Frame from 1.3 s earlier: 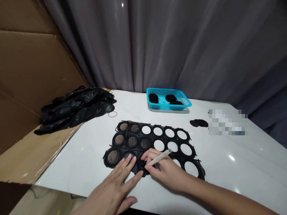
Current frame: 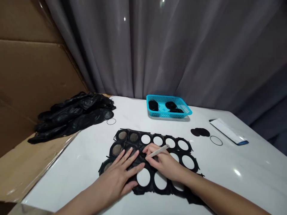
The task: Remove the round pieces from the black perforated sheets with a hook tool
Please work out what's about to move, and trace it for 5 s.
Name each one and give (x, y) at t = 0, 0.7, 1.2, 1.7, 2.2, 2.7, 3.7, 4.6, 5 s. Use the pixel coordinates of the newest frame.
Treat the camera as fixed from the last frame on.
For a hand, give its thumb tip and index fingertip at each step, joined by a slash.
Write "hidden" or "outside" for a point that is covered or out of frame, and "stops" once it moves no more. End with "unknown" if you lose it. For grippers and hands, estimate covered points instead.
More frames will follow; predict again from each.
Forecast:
white hook tool: (157, 152) (155, 156) (142, 135) (143, 133) (139, 150) (129, 128) (123, 149) (141, 149) (141, 150)
stack of thin black discs: hidden (145, 146) hidden hidden hidden (122, 127) hidden hidden hidden
left hand: (135, 179)/(146, 164) (132, 179)/(145, 164) (129, 159)/(135, 145) (127, 160)/(135, 145) (127, 160)/(135, 145) (122, 155)/(121, 140) (118, 157)/(120, 144) (120, 178)/(130, 162) (120, 178)/(130, 161)
right hand: (147, 156)/(151, 160) (153, 146)/(150, 150) (135, 136)/(134, 139) (134, 138)/(136, 141) (134, 142)/(132, 145) (126, 128)/(126, 130) (122, 139)/(119, 141) (131, 156)/(135, 159) (131, 157)/(133, 159)

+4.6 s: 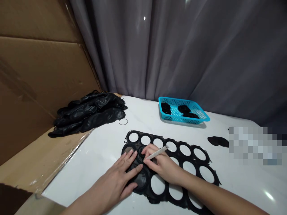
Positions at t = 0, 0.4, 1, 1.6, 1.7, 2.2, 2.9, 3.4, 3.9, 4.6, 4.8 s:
white hook tool: (157, 153) (156, 153) (159, 130) (139, 148) (139, 149) (139, 149) (139, 149) (139, 143) (242, 138) (262, 154) (270, 151)
stack of thin black discs: hidden hidden (147, 135) hidden hidden hidden (125, 153) (132, 138) (215, 138) (228, 146) (228, 146)
single thin black disc: hidden hidden hidden (146, 138) (146, 138) (146, 138) (146, 138) (145, 135) (143, 133) (193, 132) (235, 139)
left hand: (133, 180)/(144, 164) (133, 180)/(144, 164) (132, 178)/(137, 163) (123, 181)/(128, 167) (123, 180)/(128, 167) (120, 178)/(129, 167) (121, 180)/(128, 167) (121, 179)/(128, 167) (144, 135)/(145, 133) (190, 127)/(186, 129) (215, 133)/(213, 134)
right hand: (146, 159)/(150, 163) (145, 159)/(148, 163) (149, 131)/(150, 135) (129, 155)/(131, 158) (129, 155)/(131, 158) (129, 156)/(131, 158) (129, 156)/(131, 158) (138, 139)/(137, 143) (219, 134)/(221, 142) (247, 150)/(232, 152) (245, 141)/(237, 146)

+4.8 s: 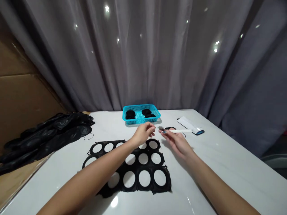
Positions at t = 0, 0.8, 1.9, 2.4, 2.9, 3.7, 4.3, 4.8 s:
white hook tool: (178, 131) (113, 168) (115, 151) (94, 179) (92, 181) (184, 123) (165, 135) (164, 140)
pair of thin black discs: hidden (95, 191) (109, 151) (77, 191) (76, 192) (170, 132) (171, 129) (171, 129)
left hand: (154, 128)/(154, 130) outside/(98, 195) outside/(96, 202) outside/(78, 204) outside/(78, 205) (72, 200)/(80, 191) (146, 159)/(152, 149) (146, 160)/(152, 152)
right hand: (165, 129)/(166, 134) (101, 185)/(105, 185) (111, 153)/(111, 158) (82, 194)/(83, 197) (80, 197)/(83, 199) (171, 126)/(174, 131) (153, 138)/(156, 140) (155, 143)/(157, 145)

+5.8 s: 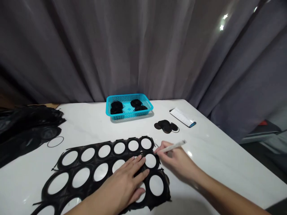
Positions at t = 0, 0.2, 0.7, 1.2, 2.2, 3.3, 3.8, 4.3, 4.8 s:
white hook tool: (165, 160) (170, 162) (166, 179) (181, 143) (180, 193) (185, 148) (178, 164) (183, 184) (174, 162)
bunch of thin black rubber rings: (150, 155) (151, 160) (152, 163) (165, 141) (158, 182) (162, 157) (150, 171) (153, 164) (152, 171)
left hand: (140, 185)/(150, 171) (139, 191)/(151, 172) (139, 190)/(151, 172) (141, 205)/(155, 185) outside/(158, 199) outside/(155, 190) (156, 185)/(150, 149) (157, 170)/(150, 145) (143, 171)/(157, 144)

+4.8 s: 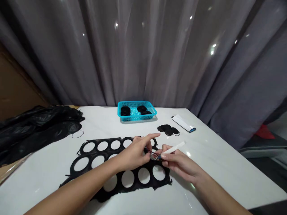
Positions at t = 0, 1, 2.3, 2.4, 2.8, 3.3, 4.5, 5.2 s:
white hook tool: (172, 149) (165, 152) (162, 175) (162, 175) (161, 187) (164, 140) (157, 129) (150, 142)
bunch of thin black rubber rings: (155, 155) (152, 156) (149, 171) (149, 171) (147, 173) (152, 144) (146, 134) (139, 142)
left hand: (148, 156)/(160, 136) (150, 163)/(158, 148) (135, 210)/(146, 188) (135, 211)/(146, 187) (132, 210)/(145, 187) (134, 208)/(146, 184) (137, 178)/(140, 159) (136, 170)/(140, 153)
right hand: (161, 157)/(167, 158) (157, 162)/(160, 162) (150, 181)/(153, 187) (150, 181)/(153, 187) (149, 188)/(150, 193) (156, 140)/(159, 145) (150, 131)/(154, 135) (141, 146)/(143, 148)

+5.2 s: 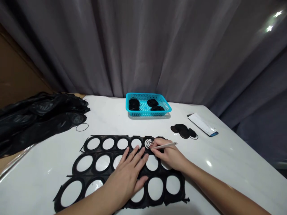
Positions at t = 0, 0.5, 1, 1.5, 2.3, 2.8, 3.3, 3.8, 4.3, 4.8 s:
white hook tool: (164, 146) (172, 119) (148, 144) (148, 160) (150, 156) (151, 168) (151, 168) (149, 179) (169, 130) (154, 171)
bunch of thin black rubber rings: (149, 144) (162, 122) (135, 145) (134, 146) (134, 166) (133, 167) (132, 167) (133, 166) (154, 134) (137, 183)
left hand: (144, 175)/(150, 156) (144, 176)/(149, 157) (134, 176)/(135, 154) (134, 175)/(135, 154) (127, 200)/(135, 176) (125, 200)/(135, 178) (126, 200)/(136, 178) (124, 200)/(135, 177) (124, 199)/(134, 179) outside/(134, 210)
right hand: (153, 148)/(155, 152) (166, 120)/(168, 124) (138, 149)/(140, 152) (137, 156)/(137, 161) (137, 163)/(142, 167) (138, 173)/(142, 178) (138, 172)/(143, 178) (138, 180)/(138, 184) (157, 130)/(161, 134) (139, 188)/(146, 182)

